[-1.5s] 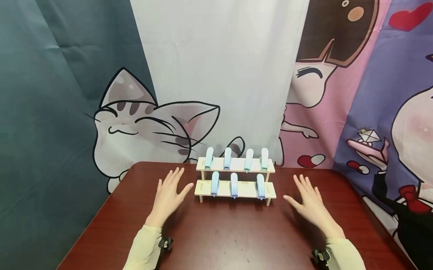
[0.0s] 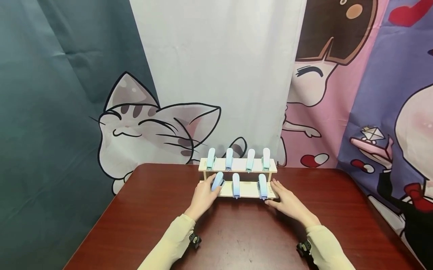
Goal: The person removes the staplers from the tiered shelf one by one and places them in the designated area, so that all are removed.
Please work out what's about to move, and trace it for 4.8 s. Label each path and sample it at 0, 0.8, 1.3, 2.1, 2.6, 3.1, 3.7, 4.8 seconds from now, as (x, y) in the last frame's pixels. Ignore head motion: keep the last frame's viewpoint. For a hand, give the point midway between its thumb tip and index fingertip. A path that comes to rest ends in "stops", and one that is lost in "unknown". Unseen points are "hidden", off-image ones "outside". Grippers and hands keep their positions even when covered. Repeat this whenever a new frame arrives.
light blue mini stapler: (217, 181) (201, 182) (178, 176) (151, 171) (146, 176) (145, 179) stops
left hand: (218, 181) (200, 181) (176, 176) (149, 171) (144, 176) (143, 179) (142, 179) (167, 164)

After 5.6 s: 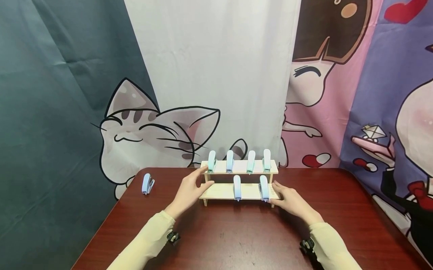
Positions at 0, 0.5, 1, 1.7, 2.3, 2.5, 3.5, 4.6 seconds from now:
light blue mini stapler: (237, 187) (237, 187) (237, 187) (239, 186) (240, 187) (240, 188) (217, 173) (178, 163)
left hand: (210, 175) (227, 181) (236, 185) (241, 187) (239, 188) (238, 189) (215, 173) (175, 163)

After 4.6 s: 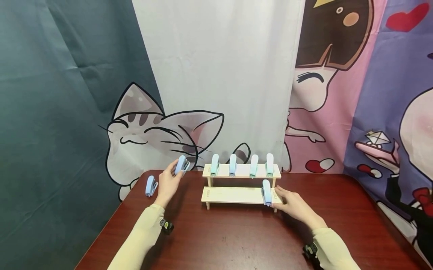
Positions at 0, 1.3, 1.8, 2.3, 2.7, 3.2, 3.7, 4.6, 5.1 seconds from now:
light blue mini stapler: (181, 165) (165, 183) stops
left hand: (178, 165) (162, 184) (162, 184) (162, 181) (161, 173) (180, 159) (207, 152) (232, 161) (234, 162)

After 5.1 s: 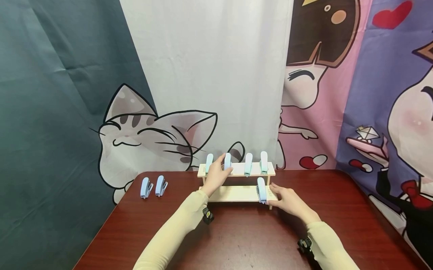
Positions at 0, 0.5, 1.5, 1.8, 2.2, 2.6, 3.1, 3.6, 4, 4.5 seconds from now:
light blue mini stapler: (227, 162) (229, 162) (217, 145) (199, 141) (180, 144) (174, 153) (173, 164) (171, 173) (174, 179) (174, 182)
left hand: (228, 161) (229, 162) (216, 144) (198, 140) (178, 143) (172, 153) (171, 164) (169, 172) (172, 178) (172, 182)

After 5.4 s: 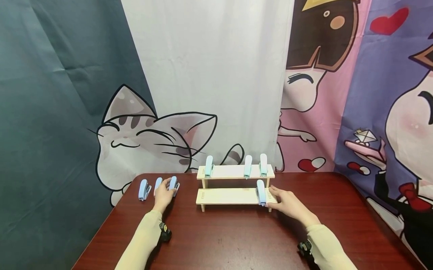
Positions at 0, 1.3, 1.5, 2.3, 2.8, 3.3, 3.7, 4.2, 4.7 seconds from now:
left hand: (171, 185) (175, 177) (182, 175) (223, 175) (245, 184) (256, 188) (258, 188) (262, 188) (262, 188)

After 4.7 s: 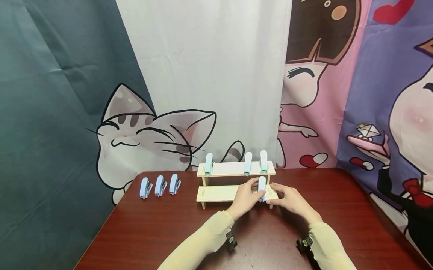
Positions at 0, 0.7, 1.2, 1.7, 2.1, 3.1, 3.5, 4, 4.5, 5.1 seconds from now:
light blue mini stapler: (262, 187) (258, 188) (258, 181) (240, 159) (216, 141) (185, 152) (186, 162) (190, 171) (191, 176) (191, 180)
left hand: (262, 186) (258, 189) (258, 182) (239, 158) (215, 141) (183, 150) (185, 161) (189, 170) (189, 176) (189, 179)

